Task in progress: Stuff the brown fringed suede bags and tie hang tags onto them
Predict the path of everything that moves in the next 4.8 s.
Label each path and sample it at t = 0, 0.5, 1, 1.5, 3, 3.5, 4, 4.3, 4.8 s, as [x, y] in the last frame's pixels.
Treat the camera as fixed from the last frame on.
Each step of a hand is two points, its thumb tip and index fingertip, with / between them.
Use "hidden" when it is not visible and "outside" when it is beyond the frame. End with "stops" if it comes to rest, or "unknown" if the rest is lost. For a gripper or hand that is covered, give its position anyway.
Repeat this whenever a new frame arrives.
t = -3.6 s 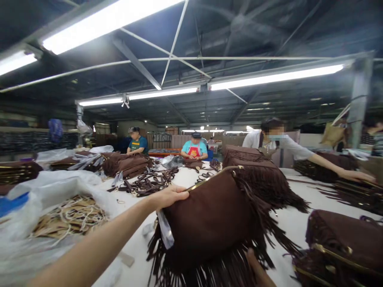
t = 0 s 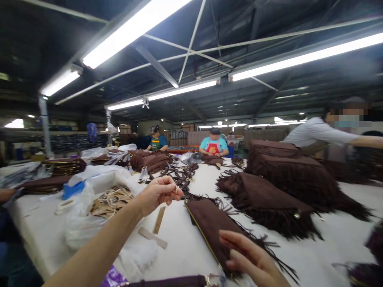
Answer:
kraft hang tag with string: [159, 220] outside outside outside outside outside outside outside outside
left hand: [179, 186]/[173, 190] [259, 233]/[254, 236] [231, 251]/[230, 258] [217, 265]/[232, 269] [246, 258]/[248, 266] [242, 257]/[244, 262] [241, 253]/[245, 260] stops
right hand: [231, 249]/[222, 236] [270, 256]/[270, 268] [262, 254]/[268, 269] outside [261, 257]/[265, 268] [258, 256]/[264, 269] [259, 258]/[260, 269] [252, 260]/[249, 264] [251, 267]/[249, 269]

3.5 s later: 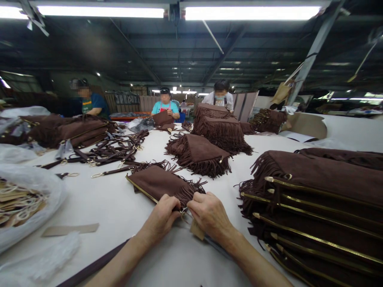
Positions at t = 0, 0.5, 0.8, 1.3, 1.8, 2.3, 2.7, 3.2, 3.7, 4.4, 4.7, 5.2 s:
kraft hang tag with string: [197, 229] [197, 229] [196, 231] [194, 235] [192, 238] [190, 243] [190, 243] [189, 242] [191, 239] [190, 209] [186, 202] [184, 215]
left hand: [178, 210]/[179, 214] [177, 209]/[179, 213] [176, 209]/[178, 214] [175, 208]/[178, 214] [179, 211]/[179, 217] [175, 199]/[174, 205] [181, 207]/[179, 214] [177, 207]/[176, 214] [174, 213]/[174, 219] [171, 201]/[166, 203] [174, 203]/[168, 205] [181, 209]/[179, 215]
right hand: [190, 205]/[193, 212] [191, 206]/[191, 213] [185, 210]/[182, 214] [184, 214]/[182, 217] [183, 215]/[180, 215] [178, 213]/[178, 219] [178, 211]/[179, 220] [182, 210]/[186, 221] [183, 209]/[186, 218] [204, 220]/[187, 194] [187, 202]/[183, 206] [188, 215]/[180, 216]

